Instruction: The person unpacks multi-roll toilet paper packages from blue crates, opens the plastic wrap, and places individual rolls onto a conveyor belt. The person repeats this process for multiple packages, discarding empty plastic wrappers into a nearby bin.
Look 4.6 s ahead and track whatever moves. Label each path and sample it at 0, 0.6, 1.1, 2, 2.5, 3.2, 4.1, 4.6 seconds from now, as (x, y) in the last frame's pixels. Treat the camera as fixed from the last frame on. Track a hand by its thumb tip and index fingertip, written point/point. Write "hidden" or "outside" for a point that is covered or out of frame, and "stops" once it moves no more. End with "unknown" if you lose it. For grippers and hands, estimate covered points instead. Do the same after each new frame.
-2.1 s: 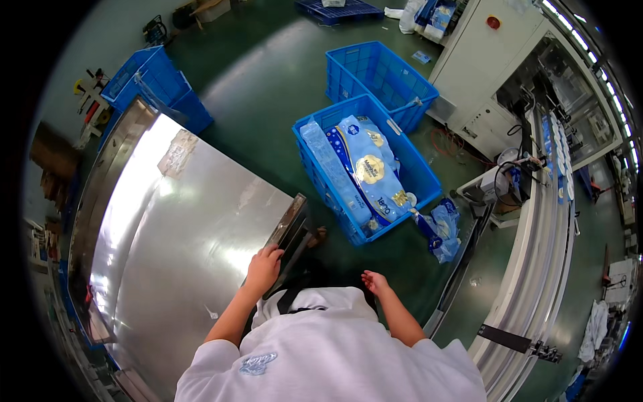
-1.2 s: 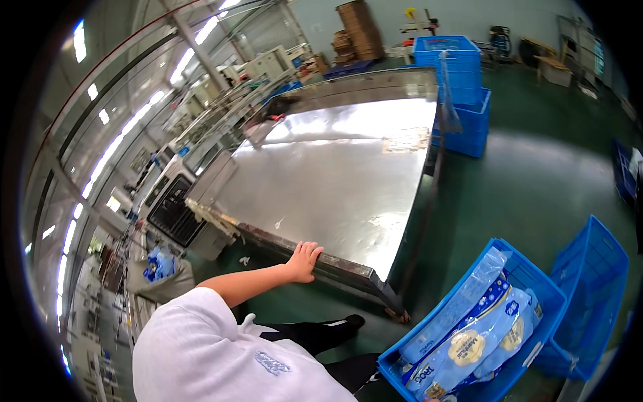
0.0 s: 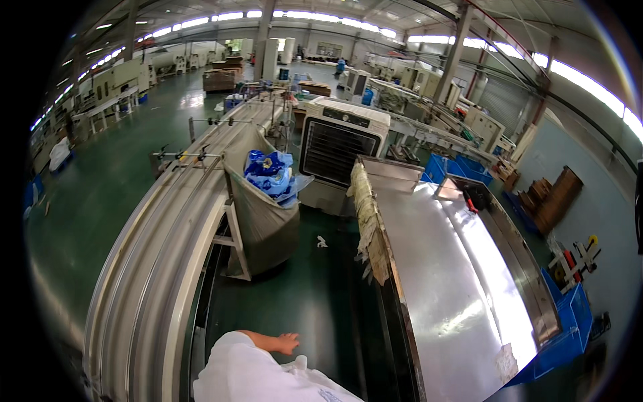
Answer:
blue plastic toilet paper package: hidden (478, 390) (455, 275) (412, 242) (419, 244) (405, 268) (422, 274) (421, 282)
left hand: (290, 354)/(299, 347) (314, 335)/(320, 328) (286, 290)/(290, 284) (373, 255)/(377, 262) (406, 251)/(407, 259) (399, 262)/(393, 273) (390, 271)/(389, 275) (405, 279)/(411, 282)
right hand: outside (529, 322)/(529, 321) (463, 211)/(456, 215) (406, 213)/(405, 215) (394, 224)/(392, 229) (436, 316)/(434, 323) (402, 257)/(404, 251) (425, 335)/(429, 331)

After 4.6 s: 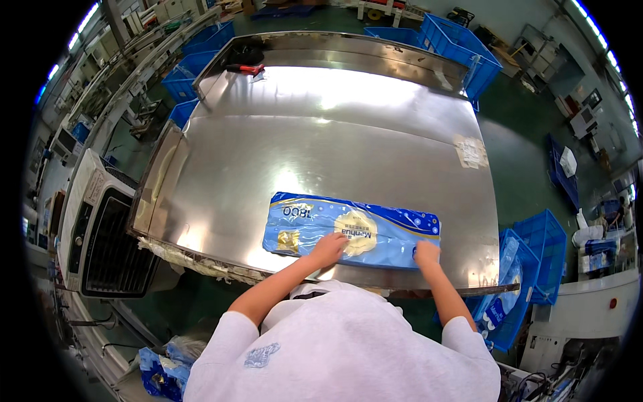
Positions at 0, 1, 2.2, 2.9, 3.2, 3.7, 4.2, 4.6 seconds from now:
blue plastic toilet paper package: (354, 232) (349, 236) (339, 222) (305, 252) stops
pair of blue-wrapped toilet rolls: hidden hidden hidden (265, 320) outside hidden outside outside
pair of blue-wrapped toilet rolls: hidden hidden hidden (343, 227) (288, 372) outside outside outside
left hand: (340, 250)/(346, 242) (345, 287)/(332, 285) (335, 226)/(337, 218) (275, 317)/(258, 311) outside outside outside outside
right hand: (417, 249)/(413, 240) (372, 184)/(372, 185) (365, 240)/(360, 228) (344, 234)/(337, 226) (282, 344)/(273, 341) outside outside outside

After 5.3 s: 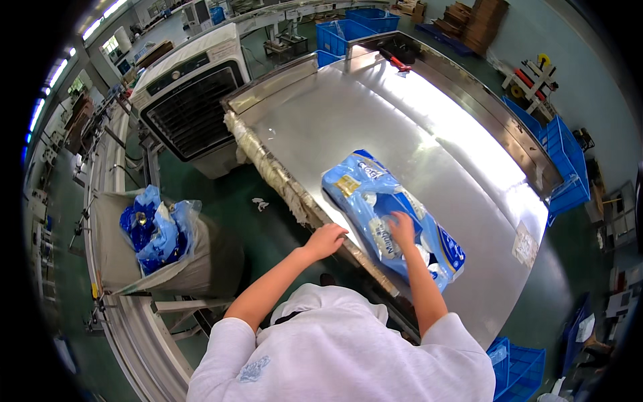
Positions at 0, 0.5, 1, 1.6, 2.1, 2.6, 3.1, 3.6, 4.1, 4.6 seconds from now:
pair of blue-wrapped toilet rolls: hidden hidden (397, 223) (392, 225) (392, 226) (392, 227) (393, 226) (391, 226) (383, 216) (197, 286)
pair of blue-wrapped toilet rolls: hidden hidden (412, 254) (407, 252) (404, 252) (404, 251) (404, 250) (409, 250) (411, 241) (306, 235)
left hand: (343, 240)/(348, 233) (367, 226)/(374, 221) (385, 234)/(398, 226) (380, 235)/(389, 226) (381, 237)/(389, 228) (380, 238)/(389, 228) (381, 238)/(389, 228) (385, 230)/(391, 224) (359, 221)/(360, 203) (193, 301)/(186, 291)
right hand: (395, 220)/(397, 213) (375, 216)/(378, 199) (410, 255)/(409, 243) (405, 253)/(407, 247) (404, 250)/(405, 247) (404, 251)/(405, 247) (403, 253)/(404, 246) (406, 257)/(409, 246) (421, 244)/(425, 237) (326, 233)/(319, 231)

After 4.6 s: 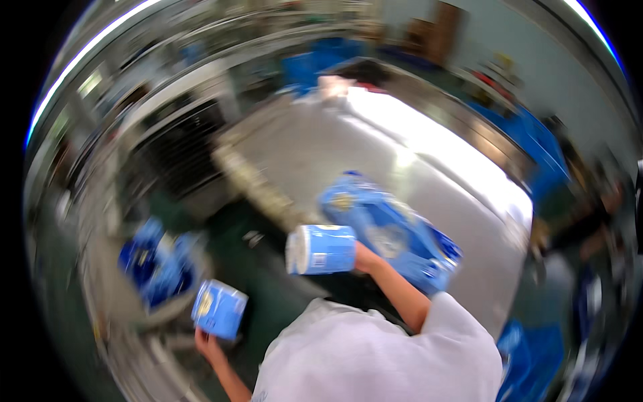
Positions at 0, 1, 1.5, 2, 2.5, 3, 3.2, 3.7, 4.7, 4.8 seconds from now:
pair of blue-wrapped toilet rolls: (219, 309) outside outside hidden hidden hidden hidden hidden hidden hidden
pair of blue-wrapped toilet rolls: (321, 249) outside outside outside hidden hidden hidden hidden hidden hidden
pair of blue-wrapped toilet rolls: hidden hidden hidden hidden hidden hidden hidden (370, 233) (391, 229) (395, 231)
left hand: (213, 327)/(203, 318) outside outside unknown
right hand: (339, 246)/(331, 246) outside outside outside (304, 290)/(300, 288) (355, 216)/(356, 216) (335, 208)/(338, 207) (378, 228)/(376, 228) (387, 241)/(396, 226) (391, 242)/(402, 229)

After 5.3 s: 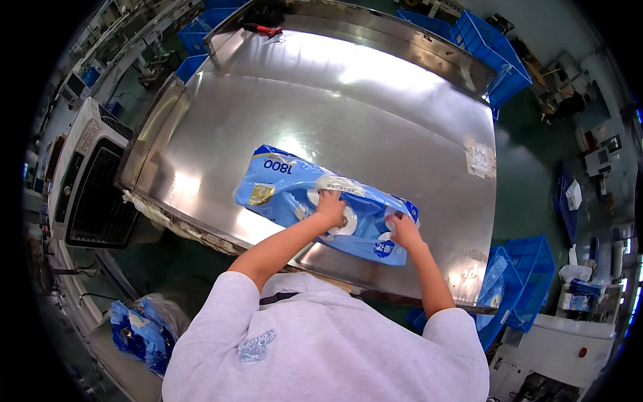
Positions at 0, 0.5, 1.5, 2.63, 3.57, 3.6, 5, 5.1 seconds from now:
blue plastic toilet paper package: (327, 205) (327, 205) (327, 205) (327, 205) (218, 233) (207, 243) (183, 335) (186, 336)
pair of blue-wrapped toilet rolls: (335, 208) (342, 214) outside hidden hidden hidden hidden hidden
pair of blue-wrapped toilet rolls: (393, 226) (387, 227) outside hidden hidden hidden hidden hidden
left hand: (341, 216)/(340, 202) (329, 226)/(328, 207) outside outside (221, 309)/(187, 281) (224, 311)/(192, 281) (206, 343)/(202, 330) (214, 338)/(211, 327)
right hand: (394, 235)/(390, 218) (388, 240)/(385, 230) outside/(208, 399) (215, 311)/(200, 299) (237, 274)/(231, 274) (232, 286)/(222, 285) (193, 324)/(196, 325) (193, 331)/(200, 331)

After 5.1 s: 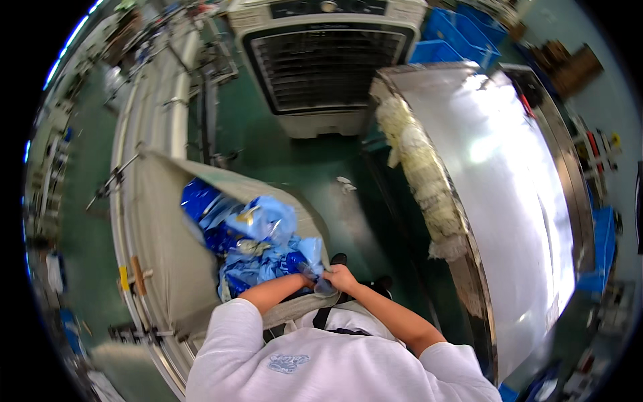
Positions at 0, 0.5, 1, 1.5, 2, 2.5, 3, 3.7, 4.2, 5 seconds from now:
blue plastic toilet paper package: hidden (470, 392) (470, 392) (470, 392) (470, 392) (465, 378) (478, 399) outside outside (507, 352)
left hand: (315, 288)/(319, 274) (287, 223)/(289, 212) (364, 253)/(365, 244) (438, 352)/(438, 347) (494, 393)/(501, 390) (496, 397)/(494, 392) (493, 393)/(493, 391) (496, 389)/(499, 390) (505, 352)/(507, 344) (490, 316)/(491, 305)
right hand: (320, 273)/(324, 278) (337, 272)/(335, 278) (411, 360)/(408, 358) (406, 393)/(404, 391) (426, 396)/(421, 396) (419, 383)/(415, 382) outside outside unknown

